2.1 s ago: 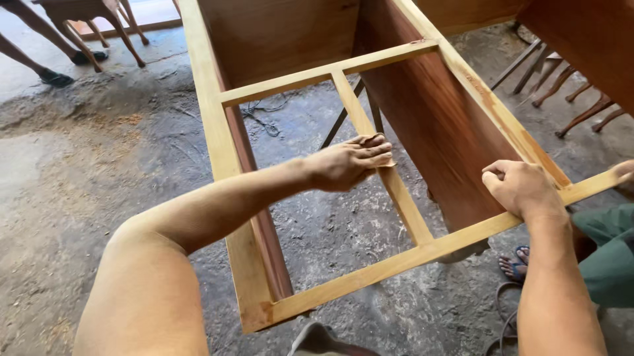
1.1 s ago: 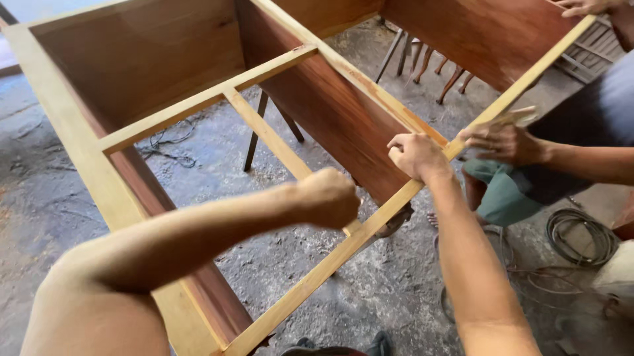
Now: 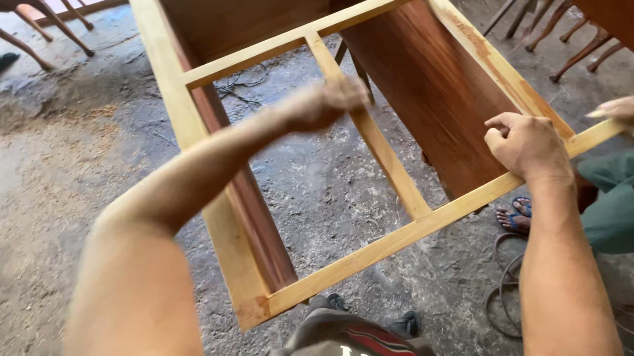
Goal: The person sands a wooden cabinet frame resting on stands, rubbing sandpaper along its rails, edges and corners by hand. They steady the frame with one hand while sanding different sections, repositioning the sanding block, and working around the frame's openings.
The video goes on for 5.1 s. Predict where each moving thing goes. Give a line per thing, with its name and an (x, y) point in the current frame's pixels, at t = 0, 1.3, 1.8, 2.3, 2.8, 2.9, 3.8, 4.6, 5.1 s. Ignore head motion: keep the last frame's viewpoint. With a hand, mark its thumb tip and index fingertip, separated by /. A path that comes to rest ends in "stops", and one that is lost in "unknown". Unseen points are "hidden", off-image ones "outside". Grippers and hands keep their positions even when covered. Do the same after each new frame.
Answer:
folded piece of sandpaper: (355, 93) (408, 234) outside (151, 303) (197, 137) (206, 143) (271, 220) (235, 193) (180, 131)
left hand: (357, 111)/(366, 102) (397, 257)/(401, 226) outside (190, 307)/(189, 282) (231, 177)/(245, 165) (237, 180)/(250, 170) (247, 207)/(269, 193) (227, 194)/(245, 188) (208, 154)/(223, 142)
right hand: (492, 129)/(487, 121) (475, 122)/(472, 113) unknown

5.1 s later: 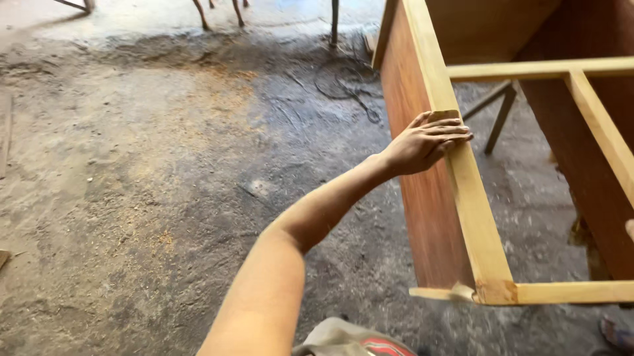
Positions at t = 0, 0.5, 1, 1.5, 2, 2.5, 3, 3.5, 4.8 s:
folded piece of sandpaper: (446, 123) (455, 151) (437, 77) (439, 80) (459, 167) (456, 216) (436, 144) (474, 234) outside
left hand: (461, 149)/(485, 144) (455, 172)/(484, 163) (462, 106)/(481, 99) (449, 97)/(465, 97) (462, 168)/(482, 169) (449, 213)/(466, 221) (443, 179)/(453, 175) (457, 232)/(484, 239) (520, 203)/(519, 179)

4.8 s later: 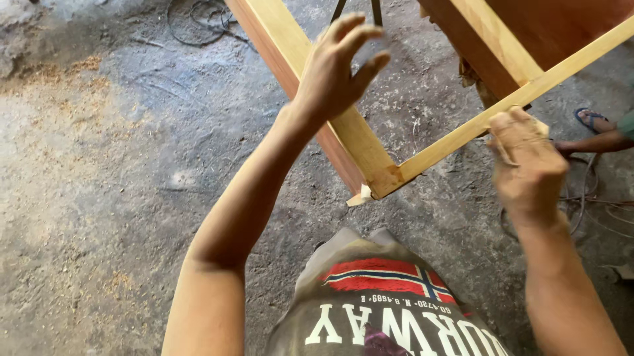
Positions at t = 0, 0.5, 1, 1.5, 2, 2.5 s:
folded piece of sandpaper: (523, 131) (418, 167) (408, 166) (443, 158) (394, 187) (380, 179)
left hand: (392, 65)/(383, 40) (387, 86)/(377, 62) (388, 81)/(372, 70) (392, 82)/(375, 71) (390, 85)/(368, 81) (392, 84)/(372, 76)
right hand: (471, 139)/(472, 125) (452, 162)/(443, 151) (414, 178)/(400, 168) (423, 176)/(414, 162) (388, 203)/(382, 179) (378, 197)/(374, 174)

